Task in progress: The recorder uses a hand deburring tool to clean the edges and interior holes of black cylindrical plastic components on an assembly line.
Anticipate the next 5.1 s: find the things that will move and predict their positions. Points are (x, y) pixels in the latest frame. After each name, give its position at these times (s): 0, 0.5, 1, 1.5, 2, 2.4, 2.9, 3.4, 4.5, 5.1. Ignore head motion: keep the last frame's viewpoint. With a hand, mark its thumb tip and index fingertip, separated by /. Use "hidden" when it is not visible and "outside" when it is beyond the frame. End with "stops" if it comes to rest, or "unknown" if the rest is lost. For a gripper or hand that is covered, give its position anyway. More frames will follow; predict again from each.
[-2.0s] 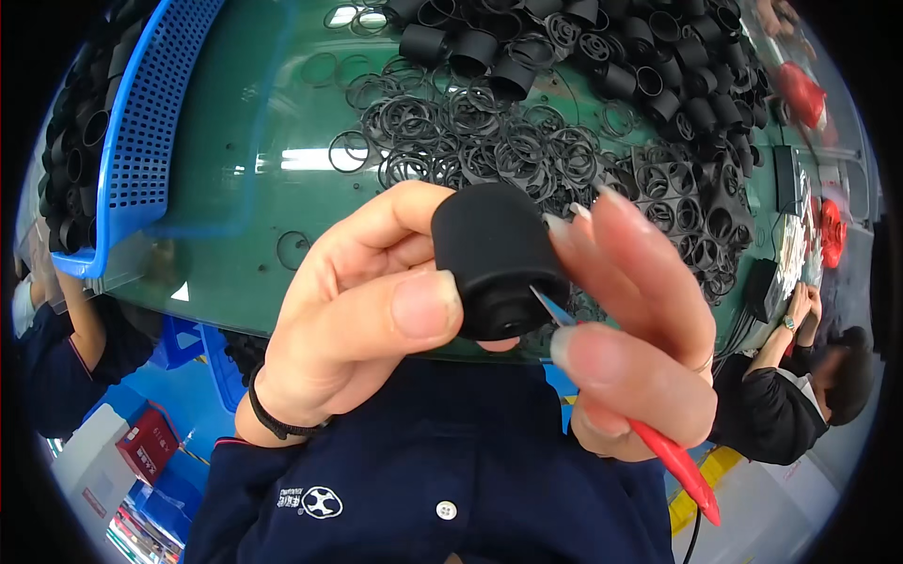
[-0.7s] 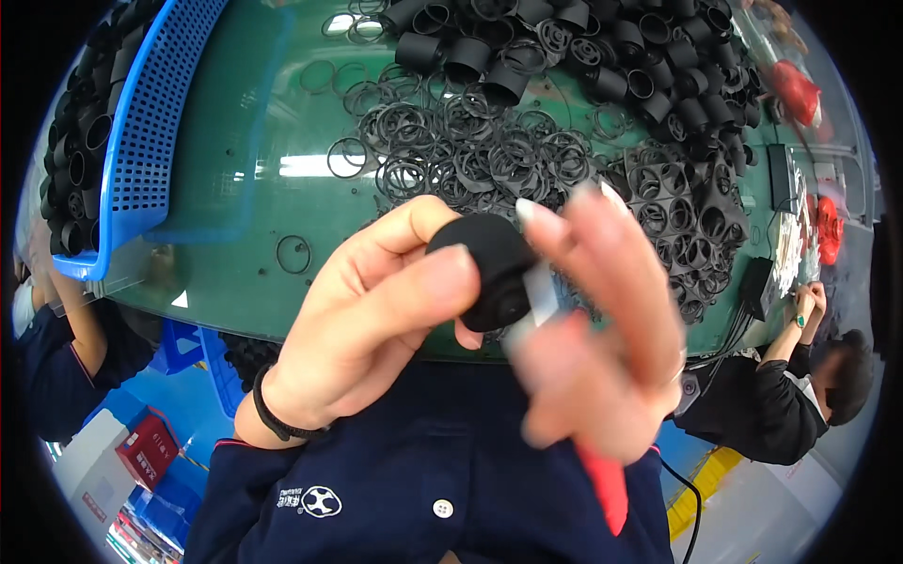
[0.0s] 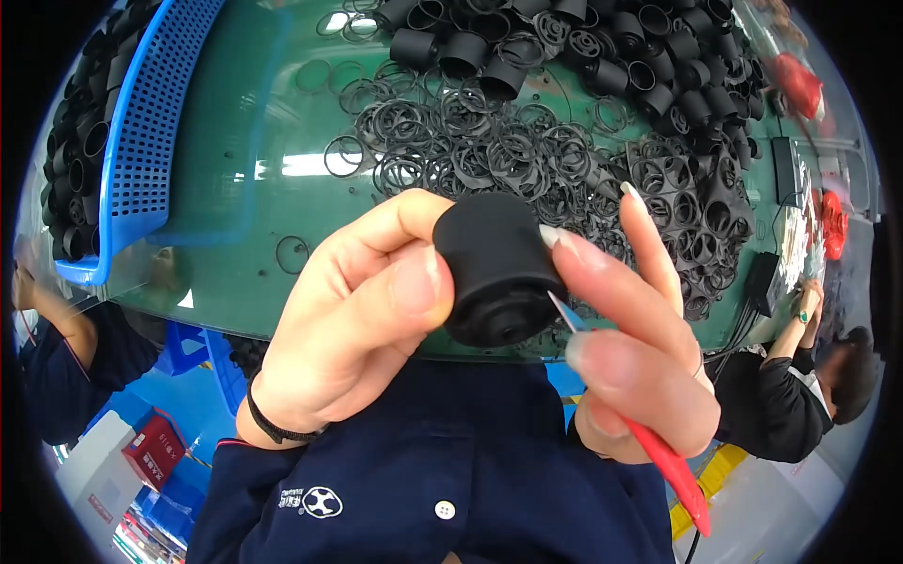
red-handled deburring knife: (642, 434) (600, 455) (687, 324) (600, 455) (569, 449) (724, 374) (601, 462) (544, 432) (662, 336) (613, 179)
black cylindrical plastic cap: (498, 268) (473, 269) (497, 278) (472, 256) (463, 261) (473, 269) (473, 269) (470, 278) (474, 301) (367, 263)
left hand: (421, 235)/(480, 204) (429, 281)/(467, 248) (385, 215)/(514, 223) (418, 271)/(474, 208) (417, 253)/(456, 242) (341, 209)/(482, 212) (397, 259)/(466, 228) (400, 252)/(461, 255) (326, 172)/(468, 277) (408, 284)/(380, 234)
right hand: (598, 449)/(600, 329) (524, 358)/(546, 324) (657, 262)/(647, 190) (540, 429)/(554, 329) (518, 358)/(532, 309) (641, 293)/(648, 211) (515, 485)/(518, 379) (512, 403)/(522, 311) (600, 272)/(582, 220) (538, 144)/(537, 115)

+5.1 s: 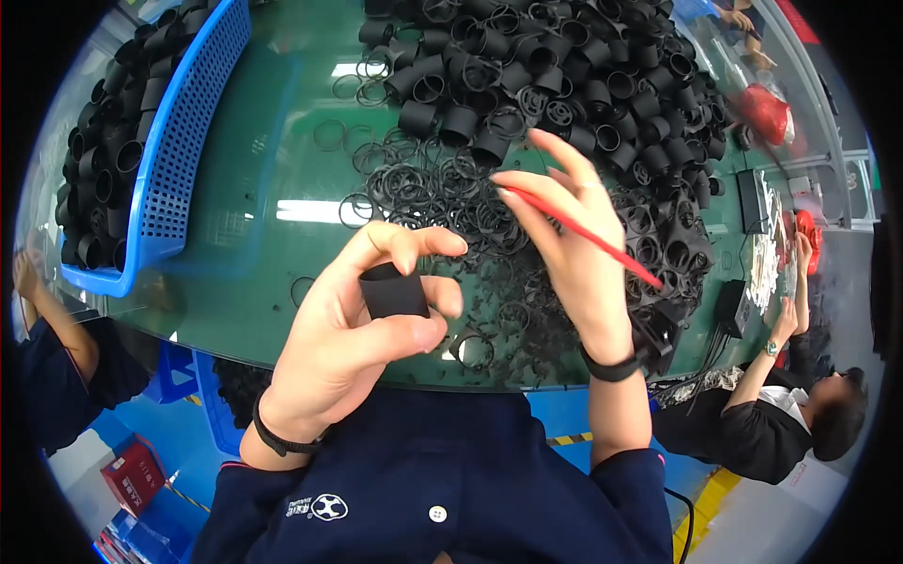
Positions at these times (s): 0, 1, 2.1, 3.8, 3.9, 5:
red-handled deburring knife: (578, 230) (623, 354) (559, 435) (562, 439) (561, 431) (645, 328)
black cylindrical plastic cap: (394, 295) (373, 324) (390, 341) (430, 389) (429, 384) (408, 337)
black cylindrical plastic cap: (490, 148) (474, 308) (454, 289) (491, 327) (491, 322) (483, 296)
left hand: (425, 309)/(402, 274) (495, 396)/(455, 228) (361, 252)/(445, 271) (439, 290)/(476, 308) (439, 288)/(479, 314) (443, 305)/(459, 262)
right hand: (517, 204)/(517, 180) (649, 374)/(567, 341) (503, 450)/(508, 371) (511, 349)/(542, 336) (512, 347)/(549, 335) (622, 332)/(588, 263)

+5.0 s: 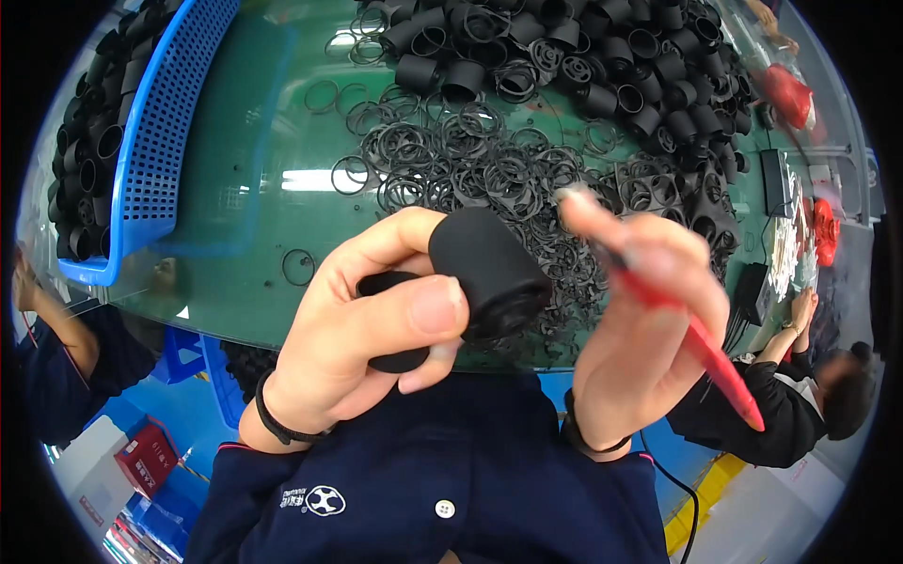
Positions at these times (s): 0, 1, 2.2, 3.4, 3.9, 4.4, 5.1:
red-handled deburring knife: (689, 327) (562, 455) (630, 438) (605, 449) (579, 446) (548, 428) (524, 451)
black cylindrical plastic cap: (395, 324) (373, 293) (401, 329) (417, 356) (415, 347) (418, 356) (421, 357)
black cylindrical plastic cap: (490, 272) (458, 297) (494, 283) (482, 285) (464, 277) (471, 295) (490, 264)
left hand: (433, 290)/(461, 232) (432, 308)/(441, 299) (435, 300)/(472, 238) (435, 287)/(488, 247) (420, 260)/(446, 282) (402, 231)/(471, 276) (391, 250)/(479, 266)
right hand: (660, 330)/(621, 238) (482, 403)/(508, 348) (605, 447)/(588, 352) (557, 494)/(557, 364) (518, 434)/(537, 338) (504, 383)/(536, 325) (544, 415)/(554, 375)

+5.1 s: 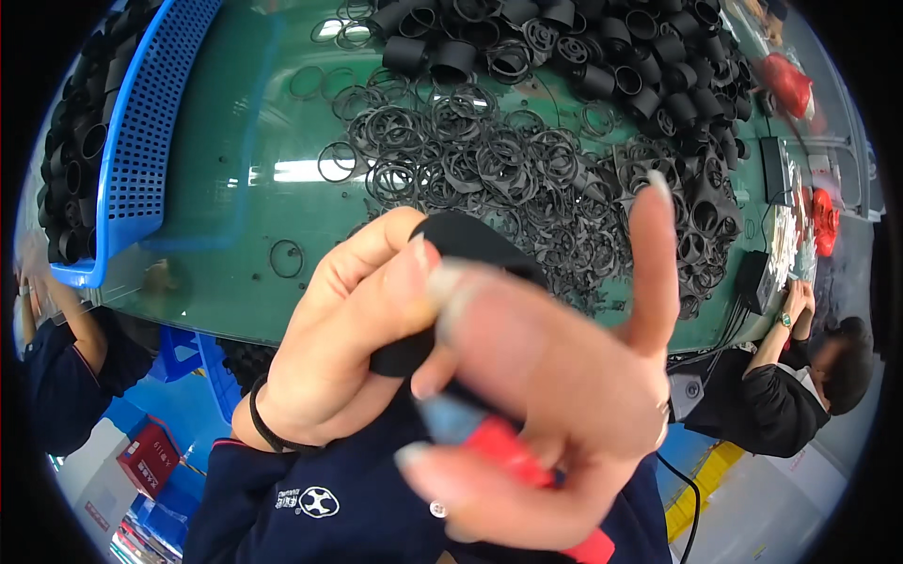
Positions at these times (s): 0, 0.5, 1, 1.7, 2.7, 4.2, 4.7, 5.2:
red-handled deburring knife: (511, 458) (662, 334) (671, 303) (625, 428) (691, 324) (580, 442) (705, 433) (701, 344)
black cylindrical plastic cap: (401, 354) (394, 343) (383, 342) (381, 299) (388, 321) (405, 366) (401, 381) (360, 349)
black cylindrical plastic cap: (473, 251) (481, 271) (474, 265) (476, 260) (473, 257) (492, 289) (497, 304) (442, 270)
left hand: (364, 240)/(462, 253) (299, 205)/(451, 234) (379, 202)/(472, 219) (428, 303)/(462, 228) (397, 256)/(456, 230) (335, 243)/(481, 261) (313, 236)/(475, 274) (332, 212)/(413, 267)
right hand: (535, 417)/(542, 377) (609, 253)/(616, 198) (594, 236)/(600, 187) (551, 374)/(563, 329) (648, 242)/(638, 178) (531, 401)/(569, 330) (689, 452)/(718, 390) (653, 269)/(643, 222)

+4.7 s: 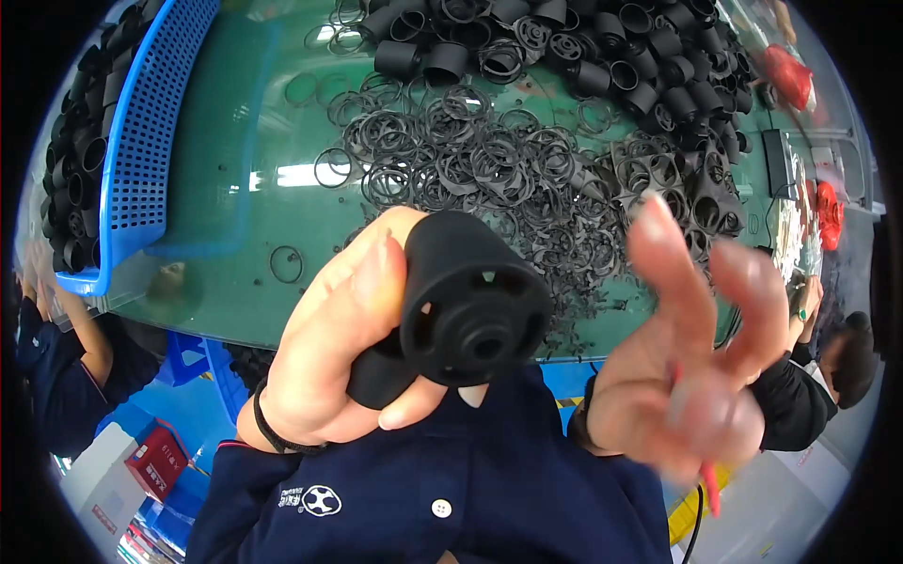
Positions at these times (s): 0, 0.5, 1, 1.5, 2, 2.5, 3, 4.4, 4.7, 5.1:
red-handled deburring knife: (694, 430) (694, 338) (667, 277) (665, 281) (661, 261) (662, 261) (660, 285) (608, 283) (612, 280) (621, 268)
black cylindrical plastic cap: (380, 375) (344, 345) hidden hidden hidden hidden hidden hidden hidden hidden
black cylindrical plastic cap: (473, 299) (420, 267) hidden hidden hidden hidden hidden hidden hidden hidden
black cylindrical plastic cap: hidden hidden hidden hidden hidden hidden hidden (363, 72) (326, 85) (386, 179)
left hand: (297, 237)/(450, 270) (314, 214)/(395, 266) unknown
right hand: (678, 450)/(706, 385) (641, 261)/(628, 214) (597, 219)/(588, 193) (586, 223)/(577, 197) (585, 212)/(571, 187) (590, 207)/(573, 183) (563, 223)/(560, 189) (520, 246)/(519, 205) (531, 243)/(525, 204) (506, 230)/(490, 180)

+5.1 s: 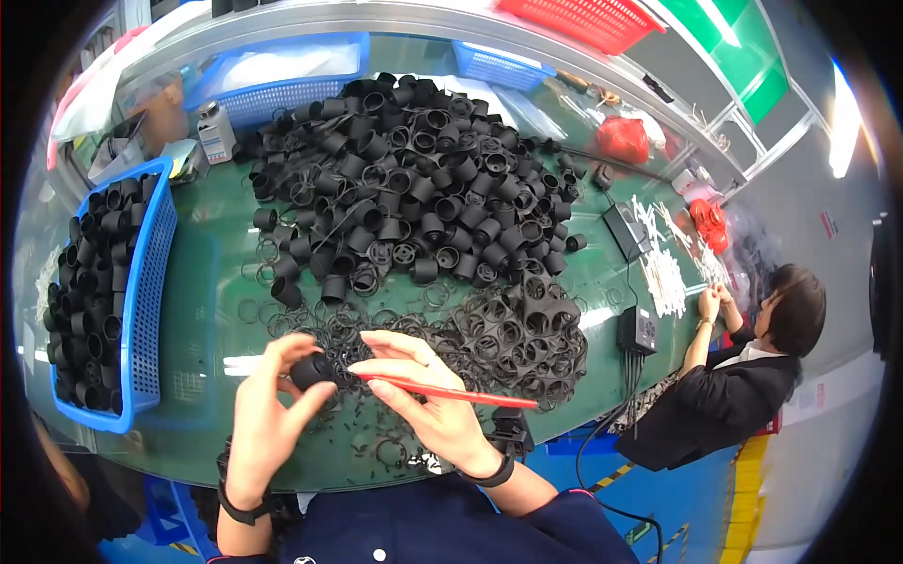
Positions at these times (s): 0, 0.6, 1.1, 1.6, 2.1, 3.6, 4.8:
red-handled deburring knife: (449, 392) (423, 371) (426, 367) (437, 372) (429, 382) (433, 369) (424, 459)
black cylindrical plastic cap: (313, 372) (369, 404) (372, 396) (375, 382) (371, 392) (401, 401) (337, 382)
left hand: (329, 387)/(310, 342) (374, 420)/(365, 382) (375, 422)/(364, 375) (367, 411)/(356, 384) (371, 416)/(355, 399) (383, 430)/(355, 388) (297, 381)/(325, 375)
right hand: (376, 390)/(362, 366) (375, 360)/(347, 342) (377, 356)/(349, 338) (378, 354)/(360, 331) (370, 367)/(351, 341) (449, 364)/(389, 312) (391, 437)/(377, 419)

